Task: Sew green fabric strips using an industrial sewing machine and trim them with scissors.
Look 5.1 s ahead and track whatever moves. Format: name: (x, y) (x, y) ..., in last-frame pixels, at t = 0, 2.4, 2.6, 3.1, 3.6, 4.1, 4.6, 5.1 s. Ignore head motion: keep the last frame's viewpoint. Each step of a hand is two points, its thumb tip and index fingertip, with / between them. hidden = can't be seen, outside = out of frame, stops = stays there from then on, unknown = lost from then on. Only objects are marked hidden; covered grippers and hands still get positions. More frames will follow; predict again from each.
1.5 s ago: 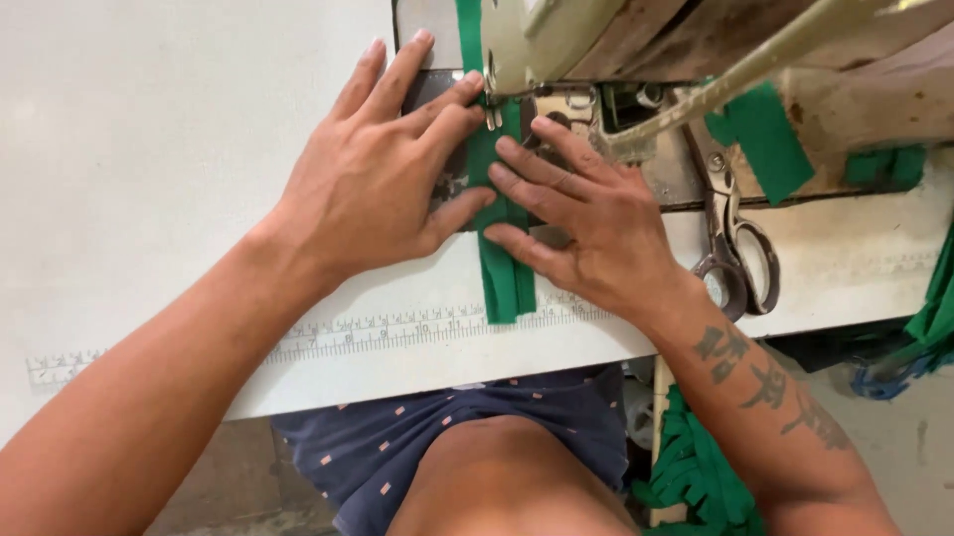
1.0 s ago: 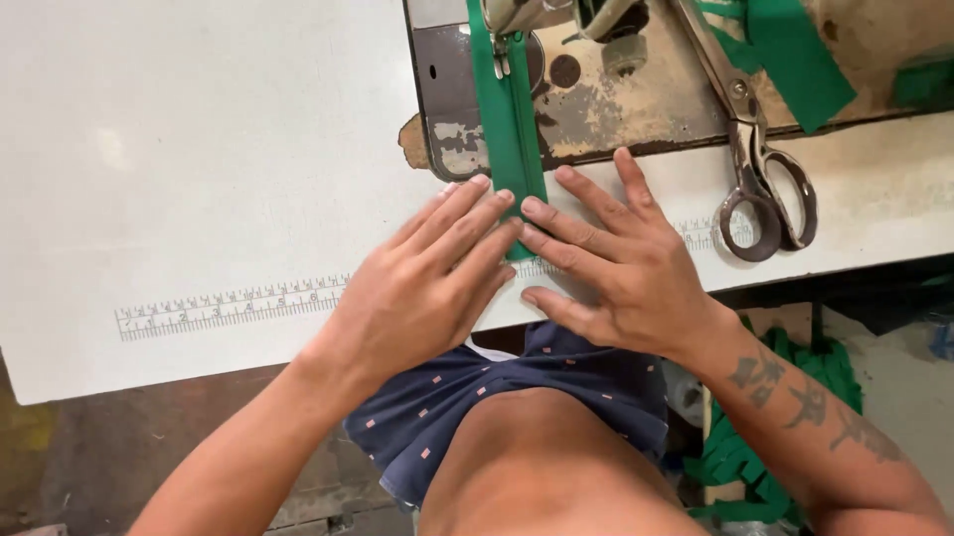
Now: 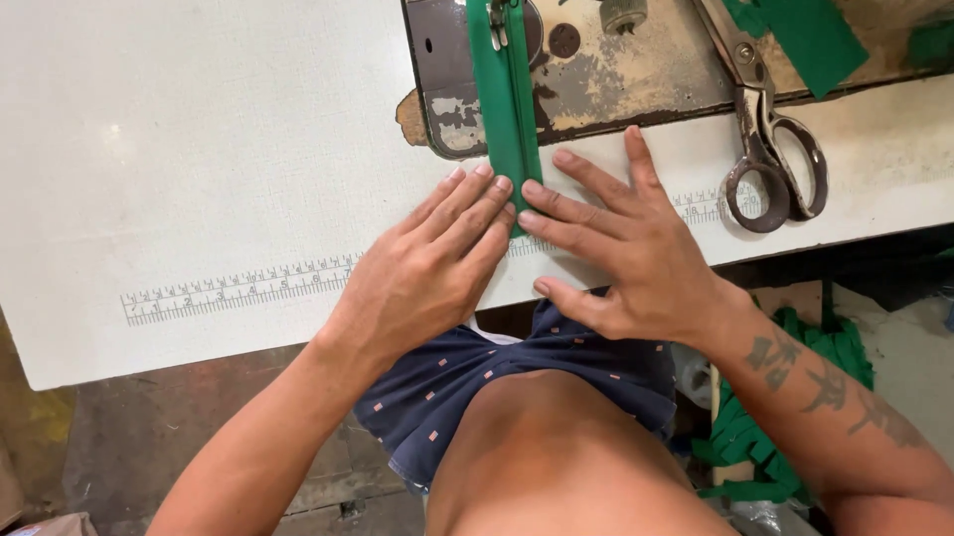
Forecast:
green zipper with sewn fabric edging: (505, 112) outside outside outside outside (272, 322) (319, 317) (350, 236)
large metal scissors: (756, 101) (756, 101) (756, 101) (756, 101) (756, 101) (700, 376) (521, 375) (495, 418)
left hand: (496, 245)/(514, 209) outside outside outside outside (461, 360)/(366, 257) (495, 384)/(396, 285) (563, 284)/(437, 180)

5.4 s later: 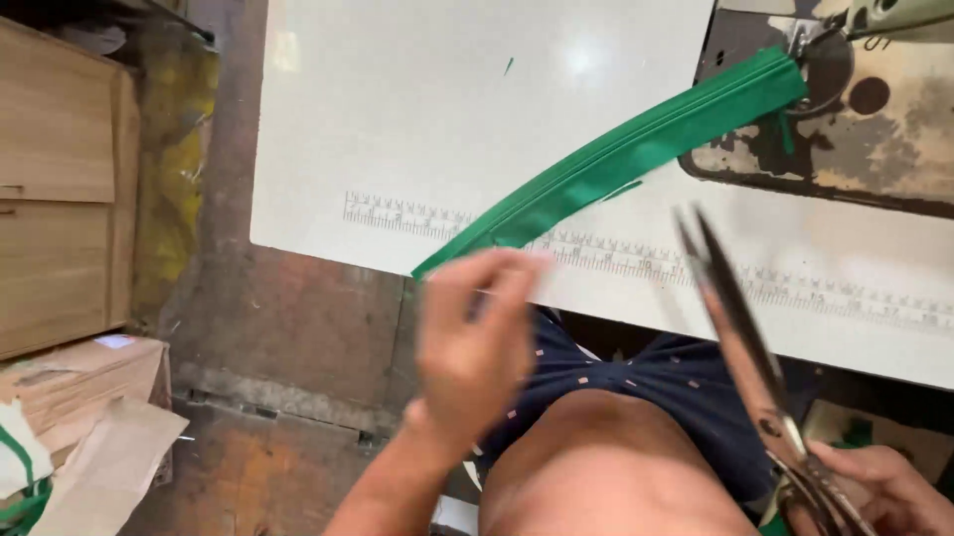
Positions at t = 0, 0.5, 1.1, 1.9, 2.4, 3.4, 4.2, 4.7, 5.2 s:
green zipper with sewn fabric edging: (611, 161) (630, 156) (630, 152) (574, 180) (597, 158) (408, 222) (673, 237) (706, 179) (706, 179)
large metal scissors: (772, 417) (662, 402) (658, 401) (674, 413) (659, 399) outside outside stops
green fabric strip: outside outside outside outside outside outside outside outside (903, 320)
left hand: (532, 278)/(552, 255) (478, 237)/(476, 253) (480, 241)/(476, 249) (442, 263)/(464, 256) (461, 278)/(480, 262) (363, 189)/(349, 133) (701, 203)/(737, 38) (810, 349)/(855, 276) (868, 440)/(869, 390)
right hand: (860, 478)/(803, 445) (768, 470)/(679, 396) (745, 469)/(670, 389) (792, 466)/(693, 409) (775, 454)/(680, 398) outside (651, 466)/(672, 351) outside outside

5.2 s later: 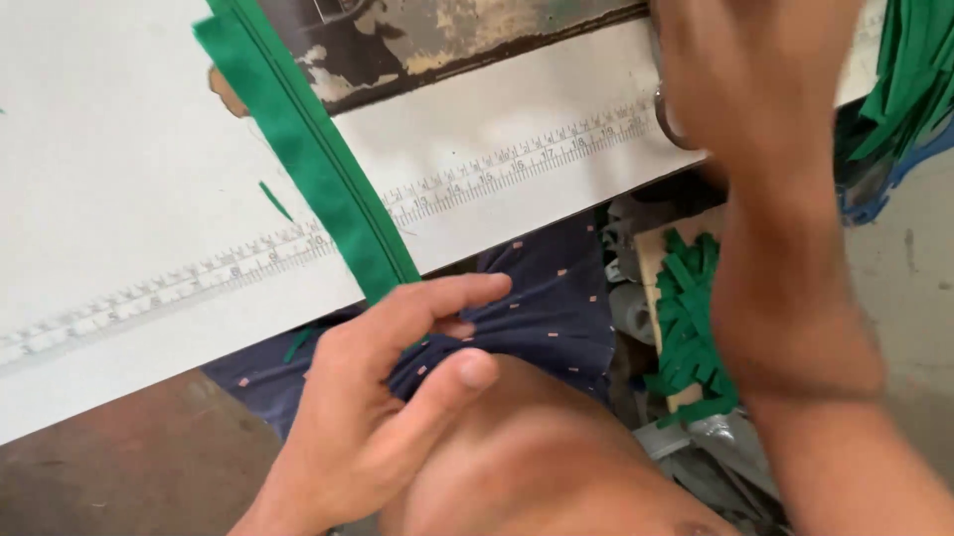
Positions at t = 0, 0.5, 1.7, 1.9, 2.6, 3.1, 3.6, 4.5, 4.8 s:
green fabric strip: (563, 193) (515, 280) (530, 343) (528, 325) (466, 298) (438, 295) (450, 318) (435, 237) (420, 361)
left hand: (478, 353)/(507, 290) (488, 343)/(473, 269) (516, 406)/(500, 344) (513, 388)/(510, 377) (333, 208)/(326, 239) (319, 167)/(312, 182) (354, 183)/(341, 200) (291, 105)/(272, 131) (361, 337)/(360, 313)
right hand: (648, 25)/(636, 53) (580, 387)/(552, 291) (530, 336)/(522, 325) (530, 342)/(516, 338) (470, 390)/(472, 368) (447, 377)/(454, 376) (458, 390)/(476, 393) (495, 396)/(498, 370) (439, 387)/(465, 376)

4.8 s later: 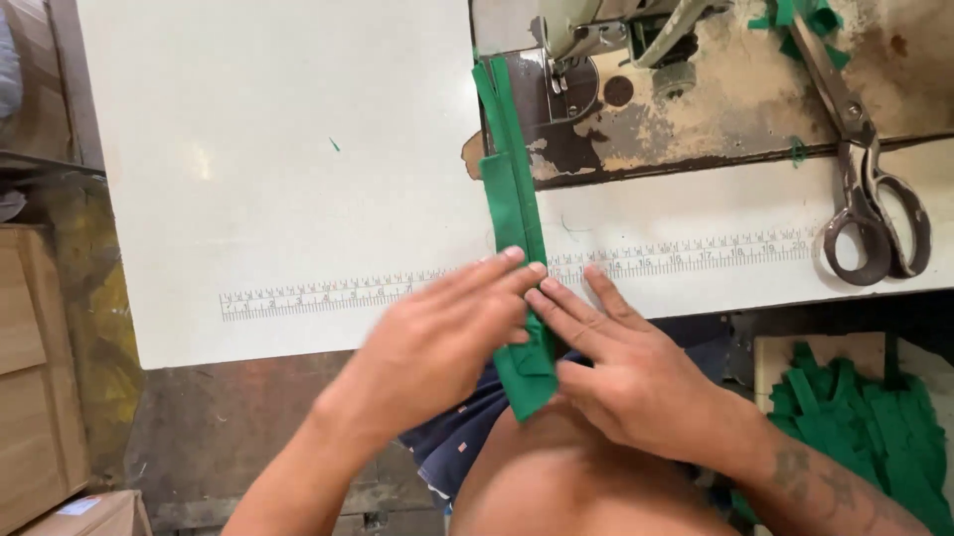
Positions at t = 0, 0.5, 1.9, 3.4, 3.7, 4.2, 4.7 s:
green zipper with sewn fabric edging: (513, 220) (513, 220) (553, 231) (571, 210) (578, 185) (578, 176) (577, 172)
green fabric strip: (529, 357) (504, 299) (580, 276) (601, 239) (612, 231) stops
left hand: (508, 312)/(511, 293) (439, 208)/(430, 208) (575, 239)/(553, 163) (593, 242)/(570, 161) (593, 205)/(573, 116) (594, 196)/(575, 108) (591, 193)/(572, 108)
right hand: (550, 379)/(573, 378) (575, 395)/(579, 386) (658, 326)/(664, 293) (590, 257)/(578, 167) (597, 216)/(587, 125) (598, 204)/(589, 119) (599, 207)/(588, 115)

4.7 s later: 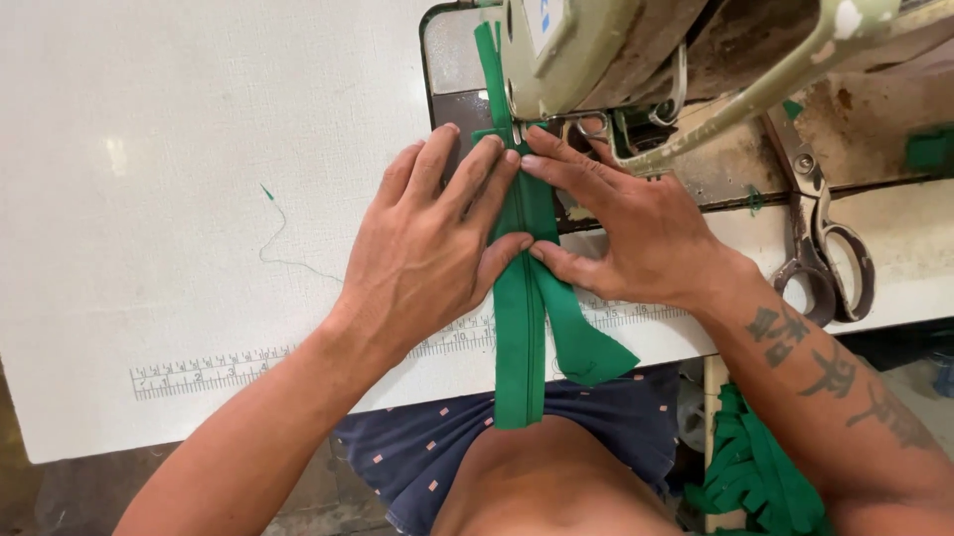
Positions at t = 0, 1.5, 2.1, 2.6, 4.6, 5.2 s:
green zipper with sewn fabric edging: (514, 223) (508, 220) (505, 239) (507, 224) (506, 219) (494, 193)
green fabric strip: (553, 272) (548, 267) (549, 255) (556, 253) (564, 259) (548, 214)
left hand: (530, 240)/(507, 155) (522, 228)/(501, 144) (517, 221)/(521, 164) (536, 251)/(520, 169) (528, 240)/(523, 149) (523, 310)/(511, 241)
right hand: (540, 249)/(525, 160) (530, 241)/(518, 156) (574, 108)/(629, 112) (598, 109)/(653, 129) (692, 13)/outside (566, 336)/(597, 329)

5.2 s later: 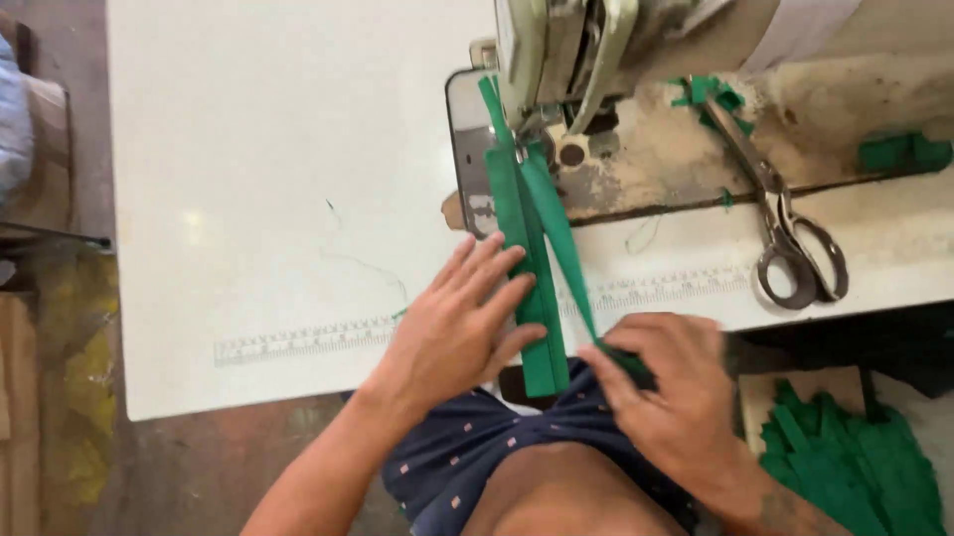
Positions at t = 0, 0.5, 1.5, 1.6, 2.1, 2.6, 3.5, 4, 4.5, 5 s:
green zipper with sewn fabric edging: (520, 238) (514, 223) (524, 212) (526, 213) (529, 178) (523, 161) stops
green fabric strip: (563, 253) (552, 267) (557, 255) (563, 258) (564, 231) (562, 213) (549, 193) (552, 193) (553, 190) (553, 182)
left hand: (547, 331)/(535, 277) (552, 310)/(541, 258) (545, 323)/(552, 253) (550, 325)/(557, 253) (556, 293)/(562, 224) (547, 258)/(552, 191) (546, 269)/(551, 234) (547, 289)/(559, 244) (548, 305)/(561, 262) (546, 315)/(565, 262)
right hand: (583, 353)/(609, 346) (563, 381)/(579, 381) (551, 314)/(542, 238) (552, 318)/(545, 240) (562, 290)/(555, 222) (565, 246)/(566, 170) (559, 289)/(578, 297) (567, 293)/(583, 301) (566, 295)/(574, 302) (560, 283)/(550, 232)

